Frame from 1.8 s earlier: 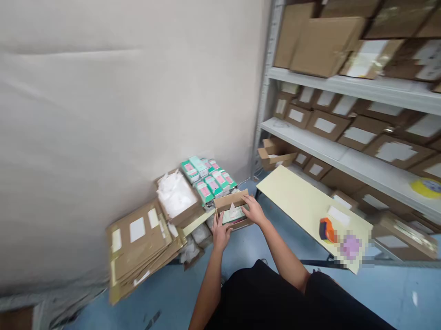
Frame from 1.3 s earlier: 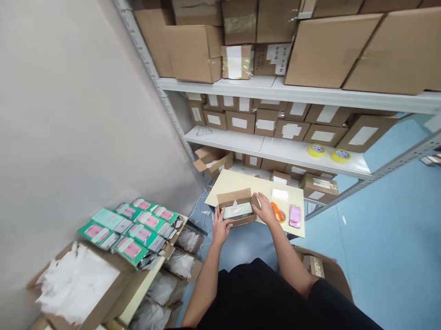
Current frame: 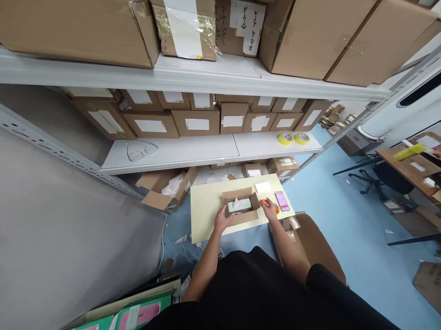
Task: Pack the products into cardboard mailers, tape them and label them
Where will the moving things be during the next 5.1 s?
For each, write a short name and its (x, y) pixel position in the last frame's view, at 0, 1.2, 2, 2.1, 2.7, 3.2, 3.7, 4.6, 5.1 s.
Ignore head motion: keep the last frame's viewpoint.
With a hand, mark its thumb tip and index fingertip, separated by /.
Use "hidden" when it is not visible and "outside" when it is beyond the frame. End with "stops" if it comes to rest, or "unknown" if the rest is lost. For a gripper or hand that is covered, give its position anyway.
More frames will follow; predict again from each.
orange and blue tape dispenser: (269, 205) (272, 207) (270, 202) (270, 202) (270, 203) (254, 194) (252, 200) stops
left hand: (232, 214)/(226, 205) (230, 206)/(224, 189) (235, 218)/(229, 205) (235, 218)/(228, 204) (237, 218)/(228, 205) (239, 219)/(231, 205) (237, 200)/(235, 196) (247, 194)/(247, 195) (245, 193)/(245, 194)
right hand: (262, 203)/(265, 197) (251, 208)/(255, 198) (268, 206)/(270, 200) (270, 206)/(271, 202) (267, 208)/(268, 206) (252, 200)/(251, 197) (250, 206)/(248, 202) (251, 209)/(248, 204) (252, 204)/(249, 201)

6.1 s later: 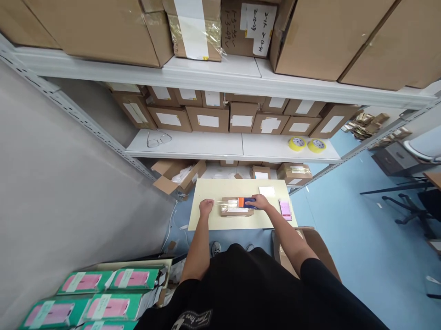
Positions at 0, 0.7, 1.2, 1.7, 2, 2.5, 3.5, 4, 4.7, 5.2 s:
small cardboard mailer box: (236, 208) (238, 208) (239, 208) (248, 207) (238, 205) (225, 208) (237, 205) (238, 206) (240, 208) (220, 205)
orange and blue tape dispenser: (247, 203) (244, 204) (244, 205) (277, 207) (258, 202) (225, 199) (253, 207) (229, 208) (275, 216) (228, 202)
right hand: (245, 203)/(252, 205) (242, 204)/(248, 202) (242, 207)/(248, 201) (275, 207)/(283, 205) (254, 201)/(264, 202) (223, 201)/(232, 197) (251, 207)/(260, 210) (227, 208)/(235, 205) (271, 214)/(280, 215) (225, 203)/(235, 200)

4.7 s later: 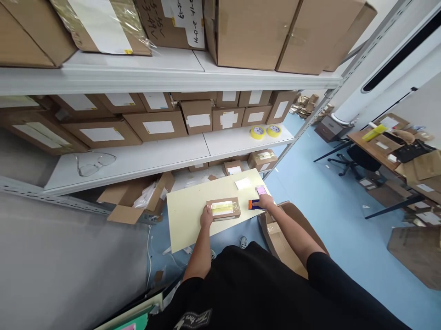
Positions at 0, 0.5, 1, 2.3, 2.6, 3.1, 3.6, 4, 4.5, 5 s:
small cardboard mailer box: (223, 209) (202, 213) (211, 210) (209, 210) (214, 202) (219, 201) stops
orange and blue tape dispenser: (256, 204) (208, 208) (223, 203) (249, 203) stops
white adhesive label: (243, 183) (243, 183) (243, 183) (243, 183) (243, 183) (243, 183) (243, 183) (242, 181) (242, 182) (252, 178)
left hand: (208, 207)/(207, 207) (189, 205)/(186, 205) (202, 202)/(194, 202) (202, 201)/(195, 201) (208, 207)/(201, 200) (211, 211)/(209, 203) (224, 190)/(215, 184) (238, 183)/(232, 179) (239, 183)/(237, 182) (247, 179)/(245, 177)
right hand: (253, 204)/(261, 202) (206, 210)/(215, 203) (221, 207)/(228, 198) (230, 202)/(230, 199) (229, 201)/(225, 201) unknown

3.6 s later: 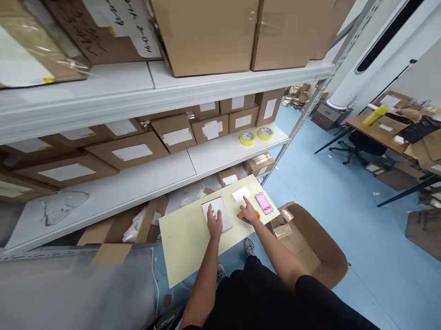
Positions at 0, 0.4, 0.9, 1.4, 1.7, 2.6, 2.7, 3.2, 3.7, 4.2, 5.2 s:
white adhesive label: (240, 194) (240, 192) (241, 193) (249, 190) (252, 188) (221, 205) (212, 206) (211, 208) (217, 206) (229, 206) (161, 231)
label backing paper: hidden hidden hidden hidden hidden hidden hidden hidden hidden (232, 196) (193, 213)
left hand: (219, 210)/(209, 204) (235, 195)/(229, 191) (237, 195)/(235, 193) (244, 192)/(242, 190) (246, 189)/(243, 189) (225, 210)/(222, 214) (218, 212)/(216, 213) (215, 213)/(213, 212) (219, 211)/(210, 209) (225, 206)/(228, 207) (150, 244)/(153, 243)
right hand: (241, 206)/(242, 196) (244, 199)/(244, 191) (246, 201)/(241, 194) (255, 185)/(256, 189) (261, 182)/(262, 186) (227, 200)/(223, 193) (226, 203)/(223, 200) (229, 208)/(228, 210) (232, 207)/(231, 209) (235, 205)/(235, 208) (193, 215)/(201, 211)

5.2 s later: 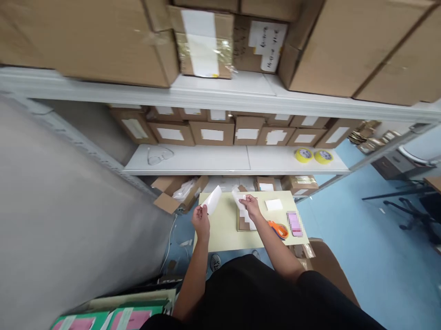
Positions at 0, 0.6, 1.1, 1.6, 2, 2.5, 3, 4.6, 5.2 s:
small cardboard mailer box: (247, 218) (247, 218) (247, 218) (247, 218) (247, 218) (247, 218) (248, 212) (235, 211) (314, 223)
white adhesive label: (212, 200) (161, 236) (221, 211) (242, 215) (245, 216) (247, 216) (247, 214) hidden hidden
label backing paper: (239, 198) (176, 194) hidden hidden hidden hidden hidden hidden hidden
left hand: (205, 205)/(204, 206) (157, 239)/(163, 239) (226, 225)/(224, 220) (238, 220)/(235, 222) (239, 223)/(238, 224) (239, 224)/(238, 225) (241, 224)/(237, 226) (234, 220)/(229, 209) (304, 232)/(298, 214)
right hand: (239, 200)/(244, 200) (179, 196)/(185, 198) (224, 215)/(227, 217) (246, 221)/(246, 223) (248, 222)/(252, 219) (249, 225)/(252, 221) (249, 225)/(253, 222) (238, 223)/(238, 215) (314, 240)/(318, 233)

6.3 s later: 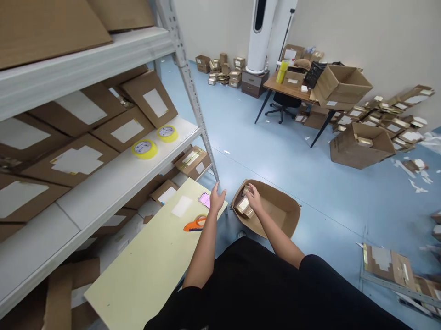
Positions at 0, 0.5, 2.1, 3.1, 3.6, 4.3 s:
orange and blue tape dispenser: (195, 224) (195, 224) (199, 227) (104, 280) (95, 285) (92, 298)
left hand: (224, 190)/(218, 182) (173, 220)/(169, 211) (180, 264)/(180, 259) outside/(80, 307) outside outside
right hand: (246, 192)/(248, 183) (194, 211)/(195, 200) (196, 233)/(199, 230) (109, 293)/(113, 284) (107, 292)/(113, 287) (97, 318)/(104, 301)

